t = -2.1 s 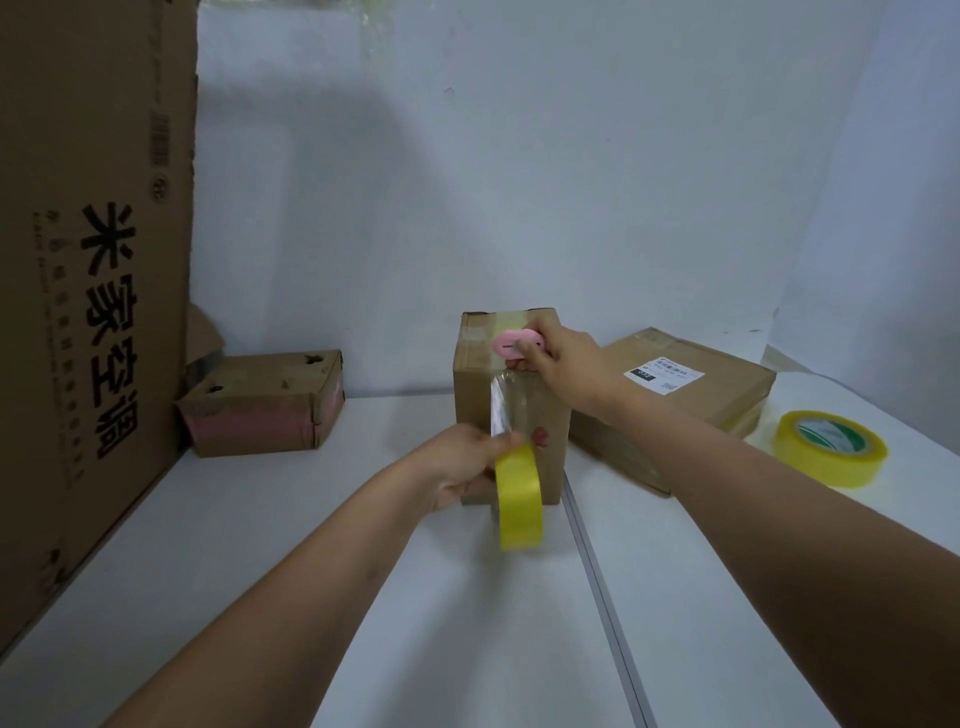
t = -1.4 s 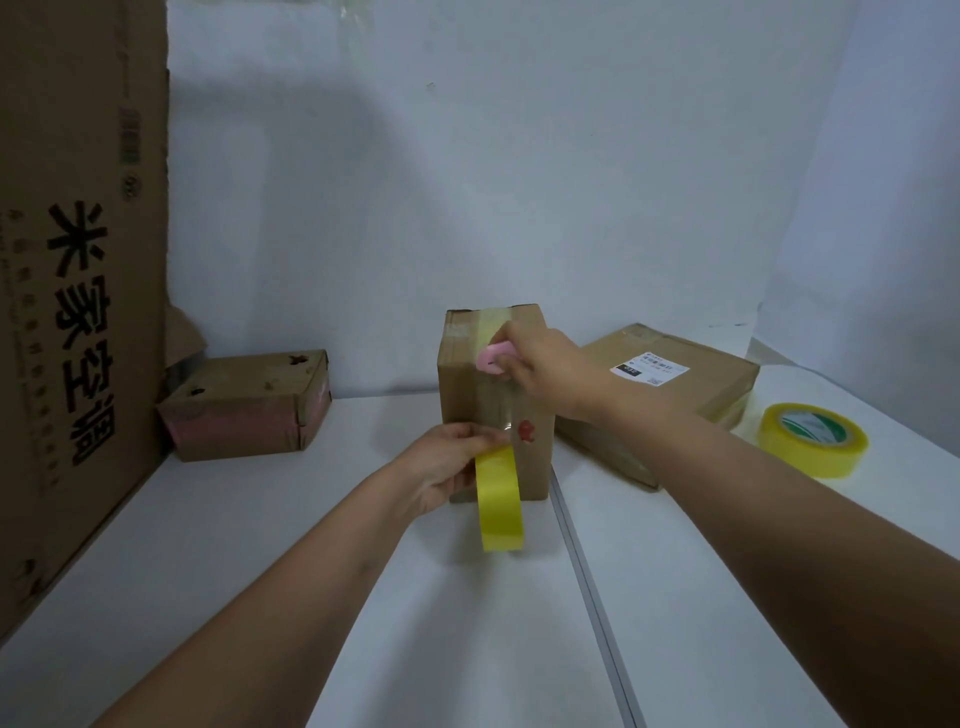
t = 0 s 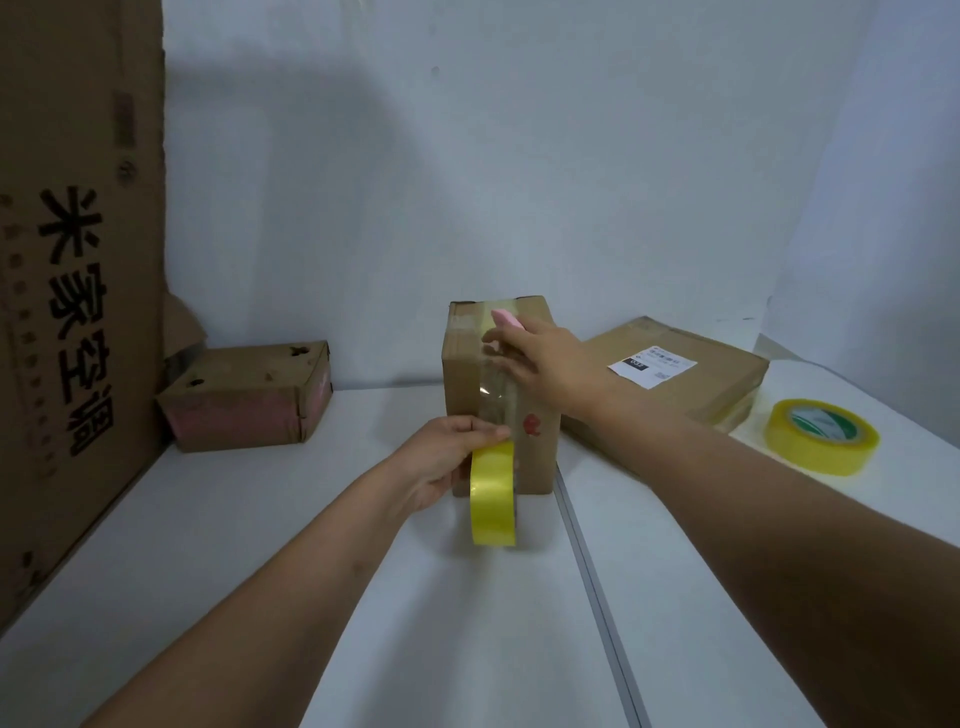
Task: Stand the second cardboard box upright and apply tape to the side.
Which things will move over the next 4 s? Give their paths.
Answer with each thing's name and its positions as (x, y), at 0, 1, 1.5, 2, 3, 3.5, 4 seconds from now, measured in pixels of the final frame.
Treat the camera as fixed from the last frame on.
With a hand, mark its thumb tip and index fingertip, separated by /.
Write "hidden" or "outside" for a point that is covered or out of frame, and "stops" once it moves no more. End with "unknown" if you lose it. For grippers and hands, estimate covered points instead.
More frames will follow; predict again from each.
yellow tape roll with white patterned core: (492, 492) (480, 524) (574, 539) (740, 549) (718, 529) stops
small pink cutter: (507, 321) (523, 305) (594, 438) (612, 415) (643, 377) (638, 380) (634, 383)
left hand: (511, 433)/(505, 437) (477, 454)/(476, 468) (513, 478)/(519, 490) (663, 541)/(665, 568) (579, 505)/(582, 505) (482, 362)/(506, 366) (492, 351)/(490, 328)
right hand: (495, 355)/(491, 338) (497, 352)/(503, 303) (548, 466)/(571, 461) (671, 478)/(681, 477) (646, 381)/(648, 379) (596, 361)/(567, 355) (515, 400)/(491, 394)

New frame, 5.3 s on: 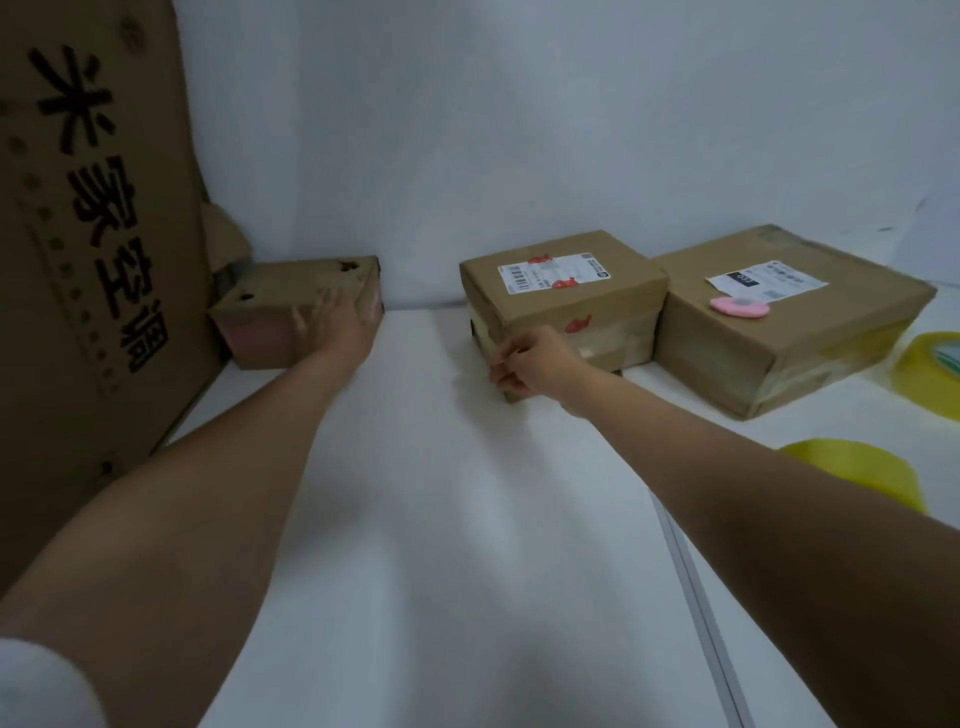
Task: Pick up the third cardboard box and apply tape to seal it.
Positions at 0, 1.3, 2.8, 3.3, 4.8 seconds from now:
cardboard box with holes and pink tape: (295, 311) (343, 325) (365, 388) (491, 535) (634, 475)
left hand: (374, 293)/(343, 296) (366, 338)/(370, 318) (333, 422)/(336, 367) (388, 554)/(430, 511) (565, 501)/(566, 460)
right hand: (526, 366)/(495, 369) (499, 383)/(475, 380) (476, 356)/(478, 355) (615, 448)/(598, 434) (568, 450)/(574, 459)

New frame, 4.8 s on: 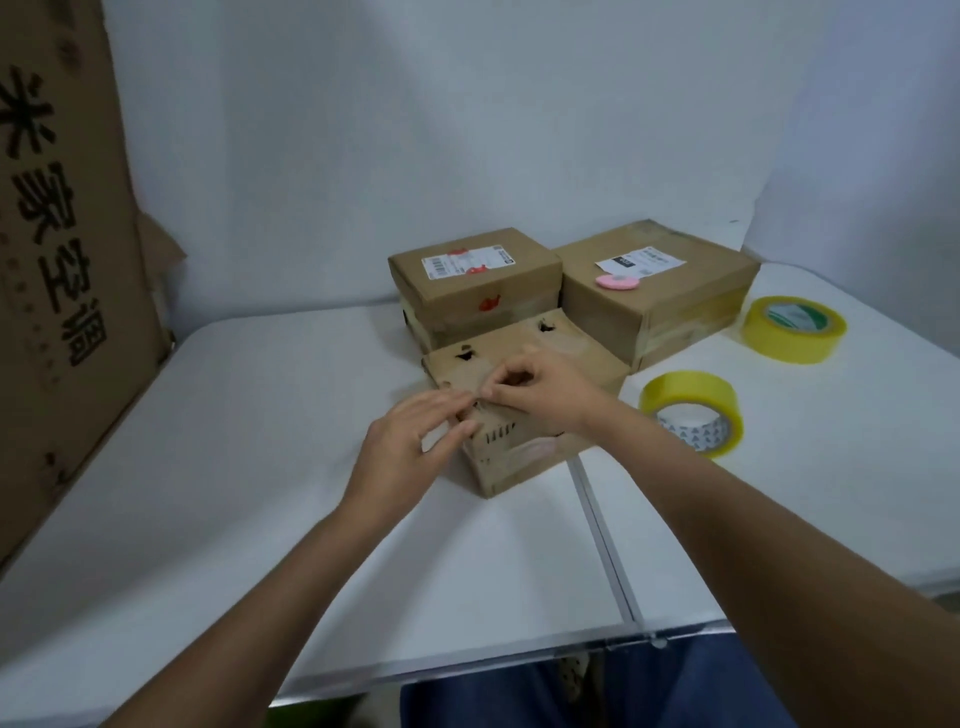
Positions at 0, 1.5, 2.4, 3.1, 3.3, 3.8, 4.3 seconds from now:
yellow tape roll with white patterned core: (691, 414) (691, 414) (691, 414) (664, 454) (651, 446) (604, 513) (553, 528)
left hand: (473, 426)/(474, 398) (492, 415)/(481, 367) (497, 401)/(485, 347) (618, 449)/(656, 490) (603, 448)/(648, 481) (569, 464)/(579, 467) (533, 435)/(540, 438)
right hand: (477, 392)/(480, 396) (484, 378)/(490, 379) (625, 330)/(615, 306) (630, 389)/(668, 377) (620, 388)/(651, 397) (565, 437)/(559, 457) (525, 457)/(508, 473)

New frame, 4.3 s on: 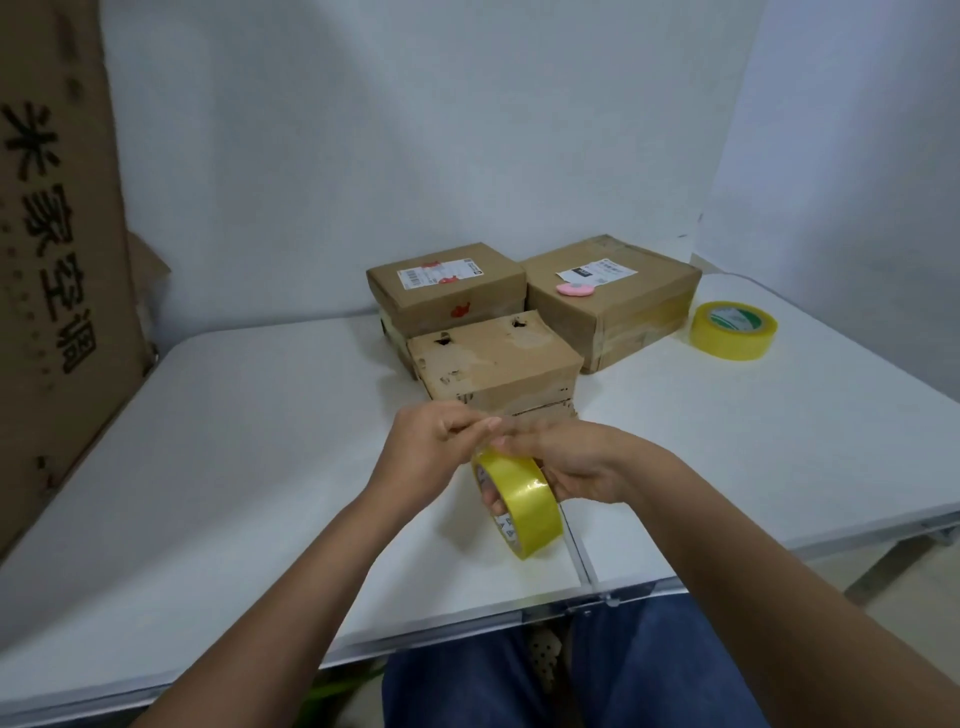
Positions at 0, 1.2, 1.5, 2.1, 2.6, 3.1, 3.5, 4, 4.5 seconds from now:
yellow tape roll with white patterned core: (518, 503) (491, 461) (490, 462) (486, 469) (485, 468) (489, 470) (493, 490) (503, 502) (501, 502)
left hand: (497, 419)/(504, 423) (454, 353)/(452, 353) (455, 359)/(453, 355) (433, 341)/(436, 335) (449, 366)/(458, 349) (451, 382)/(468, 365) (452, 378)/(468, 363) (464, 389)/(467, 365) (471, 399)/(468, 361)
right hand: (491, 440)/(477, 456) (477, 401)/(459, 438) (478, 402)/(459, 440) (475, 405)/(457, 445) (473, 407)/(458, 444) (480, 424)/(461, 445) (487, 436)/(466, 451) (494, 454)/(476, 467) (480, 447)/(474, 465)

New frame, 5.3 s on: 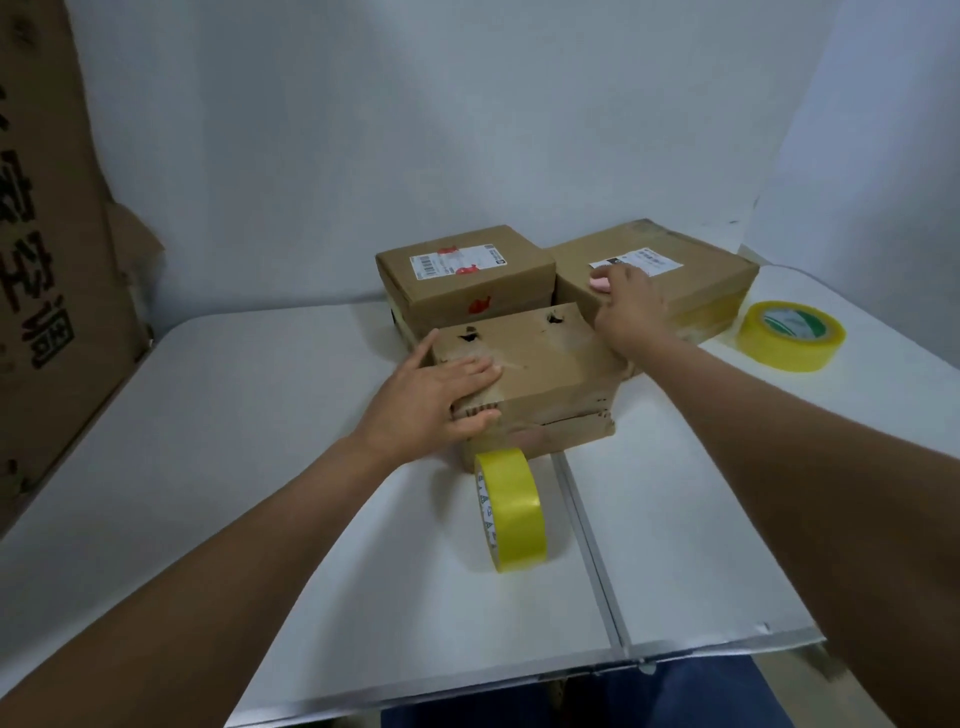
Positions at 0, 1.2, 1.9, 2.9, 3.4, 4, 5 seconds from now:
small pink cutter: (600, 282) (568, 303) (517, 361) (503, 360) (502, 357) (530, 367) (501, 422)
left hand: (493, 409)/(496, 362) (495, 409)/(497, 363) (496, 411)/(497, 354) (504, 448)/(514, 466) (501, 449)/(501, 485) (491, 459)/(498, 465) (490, 462)/(499, 461)
right hand: (611, 304)/(598, 275) (576, 307)/(558, 289) (521, 379)/(497, 379) (477, 396)/(491, 370) (475, 394)/(491, 369) (522, 372)/(519, 360) (480, 428)/(498, 428)

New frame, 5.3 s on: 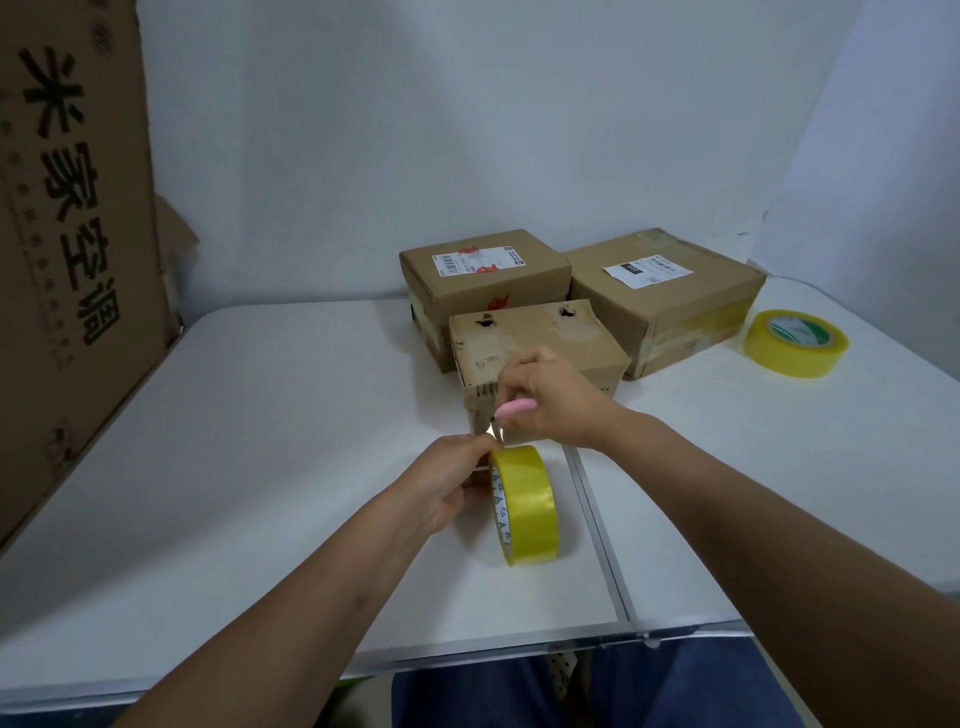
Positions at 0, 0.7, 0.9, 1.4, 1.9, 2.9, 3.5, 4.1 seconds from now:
yellow tape roll with white patterned core: (523, 503) (523, 504) (520, 515) (625, 476) (709, 480) (723, 461) stops
small pink cutter: (514, 410) (563, 337) (565, 338) stops
left hand: (504, 447)/(511, 448) (504, 444)/(507, 451) (499, 461)/(499, 465) (573, 456)/(586, 457) (656, 473)/(613, 471) (502, 401)/(516, 400) (470, 389)/(488, 402) (508, 386)/(489, 332)
right hand: (501, 411)/(508, 416) (562, 336)/(560, 316) (547, 351)/(533, 356) (594, 426)/(589, 431) (656, 434)/(674, 440) (538, 369)/(509, 362) stops

